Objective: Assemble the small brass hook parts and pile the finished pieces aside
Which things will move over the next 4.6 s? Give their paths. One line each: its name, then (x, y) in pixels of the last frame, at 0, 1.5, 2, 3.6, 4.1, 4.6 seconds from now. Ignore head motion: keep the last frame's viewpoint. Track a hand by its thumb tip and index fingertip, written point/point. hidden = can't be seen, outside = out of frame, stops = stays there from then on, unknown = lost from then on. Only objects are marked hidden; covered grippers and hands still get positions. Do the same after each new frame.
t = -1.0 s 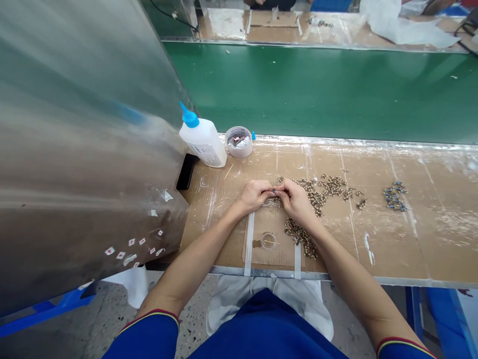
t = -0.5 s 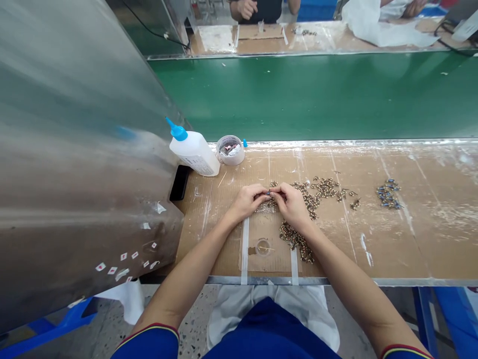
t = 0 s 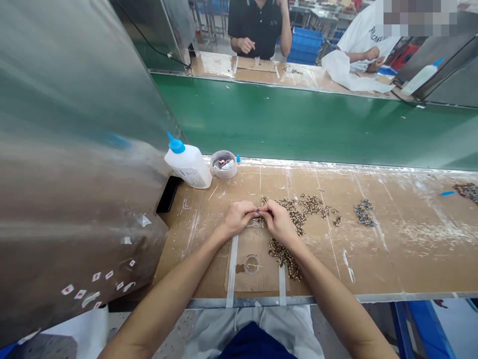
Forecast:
small brass hook with blue insert: (258, 210) (260, 212) (310, 193) hidden hidden hidden
right hand: (261, 211)/(261, 217) (261, 214)/(261, 217) (314, 196)/(310, 195) (385, 259)/(397, 261) (386, 258)/(395, 258) unknown

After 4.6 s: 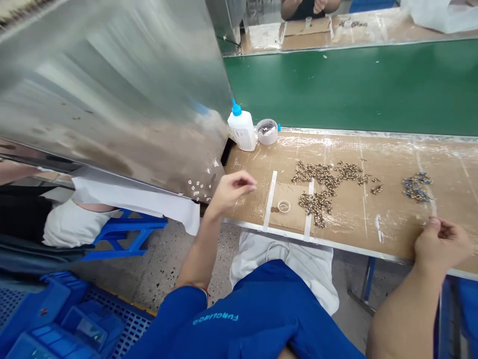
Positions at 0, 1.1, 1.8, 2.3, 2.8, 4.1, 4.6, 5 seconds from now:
left hand: (258, 188)/(254, 189) (289, 165)/(285, 164) stops

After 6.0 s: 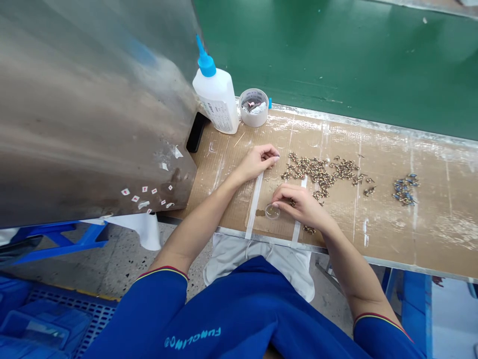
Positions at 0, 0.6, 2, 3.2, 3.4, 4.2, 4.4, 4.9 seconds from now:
small blue-purple insert: (278, 158) (278, 157) (279, 158) (277, 160) (278, 159) (280, 162) (279, 161) (288, 171)
thin glue applicator pick: (272, 206) (272, 206) (271, 206) (275, 210) (275, 211) (276, 207) (281, 201) (305, 172)
left hand: (279, 160)/(277, 160) (278, 160)/(277, 160) (278, 161)/(277, 161) (277, 162)/(277, 160) (276, 163)/(277, 161) (279, 164)/(279, 163) (279, 164)/(278, 163) (289, 174)/(286, 173)
right hand: (272, 203)/(273, 208) (270, 203)/(273, 209) (270, 203)/(273, 209) (271, 211)/(273, 217) (272, 209)/(277, 216) (279, 202)/(286, 209) (282, 198)/(287, 205) (309, 170)/(307, 175)

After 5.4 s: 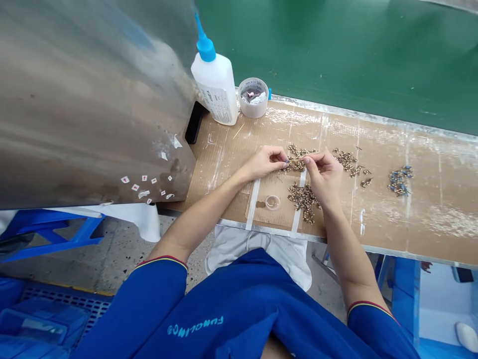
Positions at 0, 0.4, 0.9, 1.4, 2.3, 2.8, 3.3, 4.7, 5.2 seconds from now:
thin glue applicator pick: (300, 160) (298, 160) (296, 160) (296, 161) (292, 168) hidden hidden hidden hidden
right hand: (304, 157)/(303, 161) (303, 156)/(302, 161) (300, 157)/(301, 163) (300, 158)/(300, 163) (289, 171)/(289, 175) (287, 168)/(287, 171) (291, 164)/(296, 167) (284, 167)/(289, 172) (286, 164)/(290, 168)

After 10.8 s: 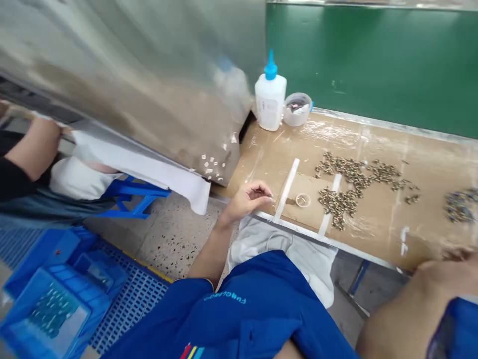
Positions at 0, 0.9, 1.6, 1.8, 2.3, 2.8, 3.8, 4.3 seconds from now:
left hand: (275, 200)/(266, 198) (293, 198)/(287, 199) (293, 198)/(287, 200) (292, 197)/(286, 201) (294, 198)/(287, 202) (295, 204)/(290, 207) stops
right hand: outside (306, 196)/(304, 199) (303, 197)/(301, 203) (304, 196)/(301, 201) (306, 195)/(303, 202) (316, 195)/(314, 199) (304, 197)/(301, 202) (302, 198)/(299, 203)

